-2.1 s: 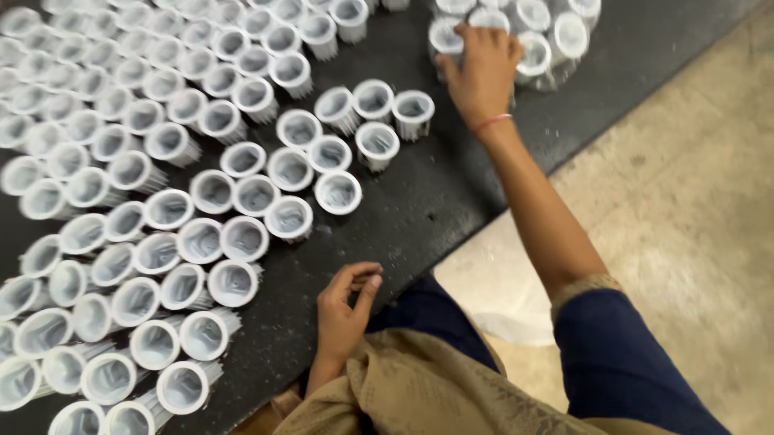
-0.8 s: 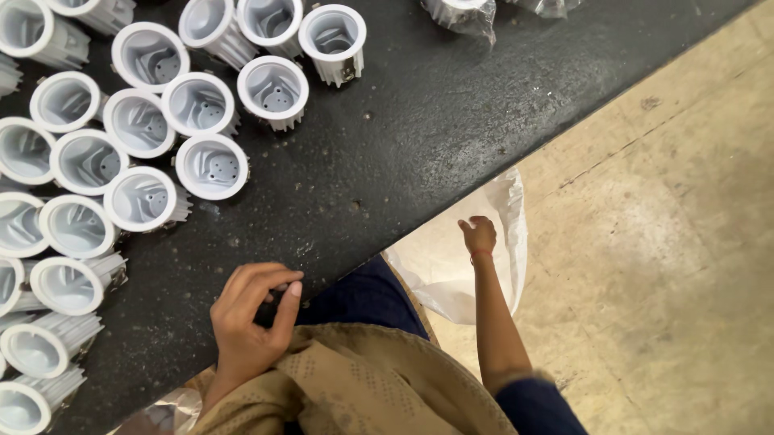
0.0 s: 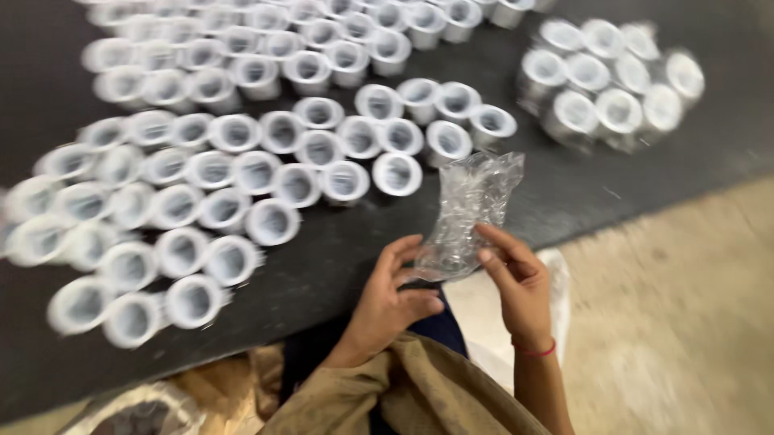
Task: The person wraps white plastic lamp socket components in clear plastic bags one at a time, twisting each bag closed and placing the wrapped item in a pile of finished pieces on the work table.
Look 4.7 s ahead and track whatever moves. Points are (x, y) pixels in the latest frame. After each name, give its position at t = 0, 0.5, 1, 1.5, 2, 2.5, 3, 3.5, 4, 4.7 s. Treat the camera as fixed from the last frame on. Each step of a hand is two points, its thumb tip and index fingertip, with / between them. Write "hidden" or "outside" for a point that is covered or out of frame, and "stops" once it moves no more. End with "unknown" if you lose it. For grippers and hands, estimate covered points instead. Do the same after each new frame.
white plastic lamp socket: (397, 174) (397, 174) (397, 174) (397, 174) (397, 174) (393, 263) (363, 291) (327, 269) (335, 269) (336, 286)
clear plastic bag: (469, 215) (262, 332) (195, 425) (209, 407) (236, 368) (249, 348) (297, 340) (286, 325) (278, 337) (264, 360)
left hand: (439, 299)/(418, 244) (189, 326)/(202, 324) (128, 395)/(134, 387) (116, 380)/(121, 369) (151, 371)/(181, 342) (169, 353)/(192, 325) (234, 349)/(250, 312) (245, 345)/(254, 300) (262, 358)/(268, 306) (269, 392)/(258, 319)
right hand: (483, 257)/(483, 230) (350, 352)/(341, 339) outside/(236, 429) outside/(230, 356) (308, 323)/(309, 294) (357, 334)/(350, 318) (333, 352)/(325, 338) (323, 340)/(313, 300) (286, 362)/(268, 302) (274, 363)/(273, 344)

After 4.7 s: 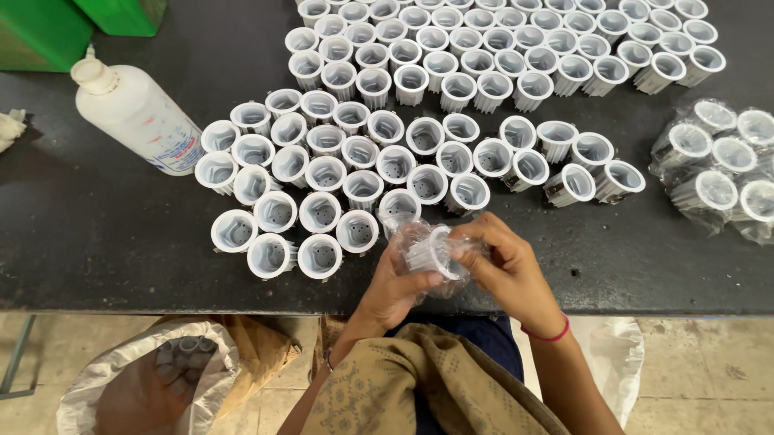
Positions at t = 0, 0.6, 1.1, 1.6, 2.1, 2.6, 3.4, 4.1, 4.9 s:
white plastic lamp socket: (433, 253) (445, 259) (424, 256) (457, 253) (728, 244) (747, 219) (752, 222) stops
clear plastic bag: (435, 255) (445, 253) (413, 254) (433, 248) (714, 243) (734, 222) (744, 225) (752, 228) (752, 228)
left hand: (435, 279)/(427, 227) (444, 286)/(445, 233) (442, 282)/(438, 233) (492, 274)/(483, 222) (478, 265)/(477, 234) (489, 261)/(490, 241) (540, 247)/(539, 238) (572, 235)/(574, 232) (583, 266)/(584, 254)
right hand: (453, 256)/(449, 243) (469, 261)/(470, 251) (438, 290)/(446, 264) (499, 287)/(500, 266) (766, 261)/(762, 247) outside (558, 340)/(559, 341) (553, 278)/(556, 275) (697, 329)/(712, 332)

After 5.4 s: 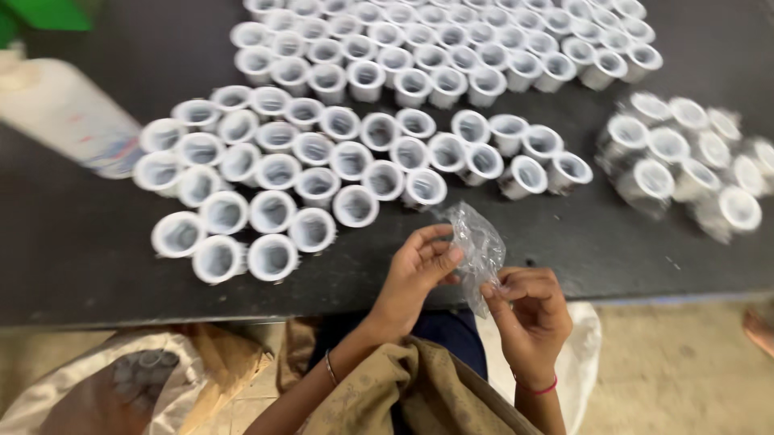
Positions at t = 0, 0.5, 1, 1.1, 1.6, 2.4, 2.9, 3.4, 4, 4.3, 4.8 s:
white plastic lamp socket: (526, 176) (526, 176) (526, 176) (526, 176) (526, 176) (526, 176) (526, 176) (503, 212) (463, 240) (450, 244) (411, 245)
clear plastic bag: (475, 251) (404, 245) (365, 244) (380, 248) (413, 242) (418, 274) (376, 249) (373, 243) (393, 246) (401, 246) (428, 259)
left hand: (451, 252)/(450, 236) (375, 243)/(372, 237) (353, 238)/(340, 234) (369, 250)/(358, 243) (346, 227)/(355, 214) (375, 258)/(365, 215) (310, 219)/(322, 220) (304, 220)/(315, 221) (328, 231)/(336, 223) (355, 237)/(355, 223) (381, 260)/(392, 222)
right hand: (486, 292)/(508, 292) (427, 299)/(444, 308) (417, 268)/(433, 244) (395, 271)/(405, 234) (417, 270)/(422, 260) (395, 334)/(398, 228) (444, 279)/(451, 211) (507, 225)/(514, 217) (486, 242)/(474, 246) (464, 257)/(458, 251) (445, 262)/(434, 247)

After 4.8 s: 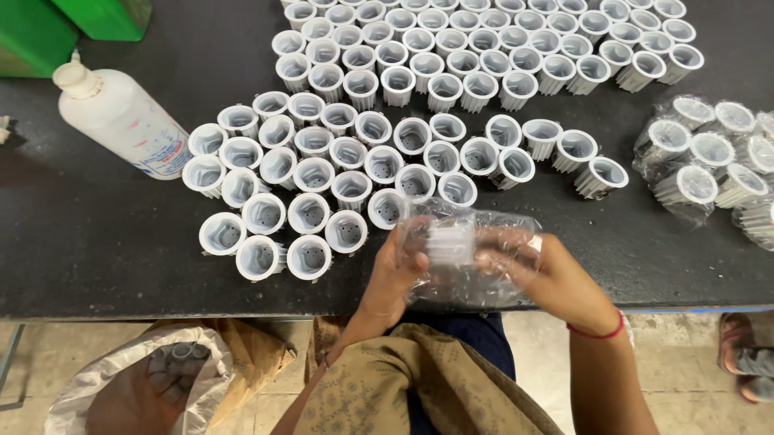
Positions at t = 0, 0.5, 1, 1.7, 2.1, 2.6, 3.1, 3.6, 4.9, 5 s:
white plastic lamp socket: (451, 242) (436, 259) (440, 263) (430, 254) (416, 256) (394, 255) (603, 218) (703, 211) (727, 221) (727, 221)
clear plastic bag: (469, 256) (466, 241) (449, 259) (438, 256) (419, 259) (390, 254) (594, 219) (692, 214) (722, 226) (722, 226)
left hand: (424, 256)/(431, 218) (404, 237)/(429, 218) (414, 241)/(423, 230) (405, 243)/(410, 225) (377, 224)/(402, 225) (374, 229)/(398, 232) (440, 243)/(439, 215) (463, 234)/(457, 217) (540, 244)/(536, 234) (540, 244)/(535, 235)
right hand: (488, 260)/(475, 244) (451, 307)/(496, 188) (459, 246)/(456, 244) (446, 248)/(460, 237) (432, 268)/(415, 247) (391, 295)/(403, 257) (629, 238)/(627, 233) (731, 239)/(744, 224) (587, 312)/(592, 313) (598, 316)/(603, 316)

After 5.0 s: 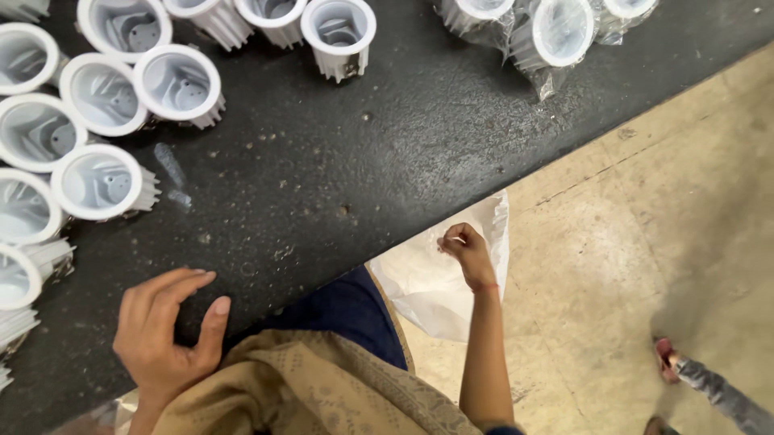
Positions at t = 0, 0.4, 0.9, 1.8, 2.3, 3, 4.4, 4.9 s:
white plastic lamp socket: (99, 182) (99, 182) (99, 182) (99, 182) (99, 182) (99, 182) (227, 268) (192, 274)
clear plastic bag: hidden (436, 335) outside outside outside outside outside outside
left hand: (223, 293)/(205, 283) outside/(214, 349) outside outside outside outside outside outside
right hand: (444, 242)/(450, 238) (480, 336)/(505, 334) (161, 394)/(146, 367) outside outside outside outside outside

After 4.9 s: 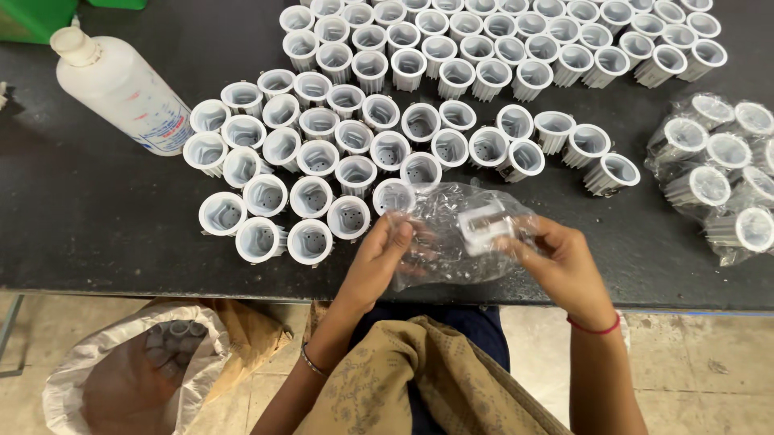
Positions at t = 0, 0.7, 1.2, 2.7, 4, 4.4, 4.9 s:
white plastic lamp socket: (487, 228) (428, 229) (452, 249) (421, 232) (397, 299) (404, 303) outside
clear plastic bag: (457, 236) (442, 226) (436, 242) (408, 225) (436, 297) (447, 302) outside
left hand: (405, 226)/(418, 221) (390, 228)/(418, 202) (412, 249)/(433, 223) (418, 246)/(417, 209) (411, 240)/(417, 277) (419, 243)/(429, 270) (499, 259)/(491, 234)
right hand: (503, 246)/(497, 229) (491, 298)/(513, 189) (462, 238)/(458, 227) (423, 279)/(433, 240) (465, 274)/(459, 291) (480, 270)/(463, 285) outside

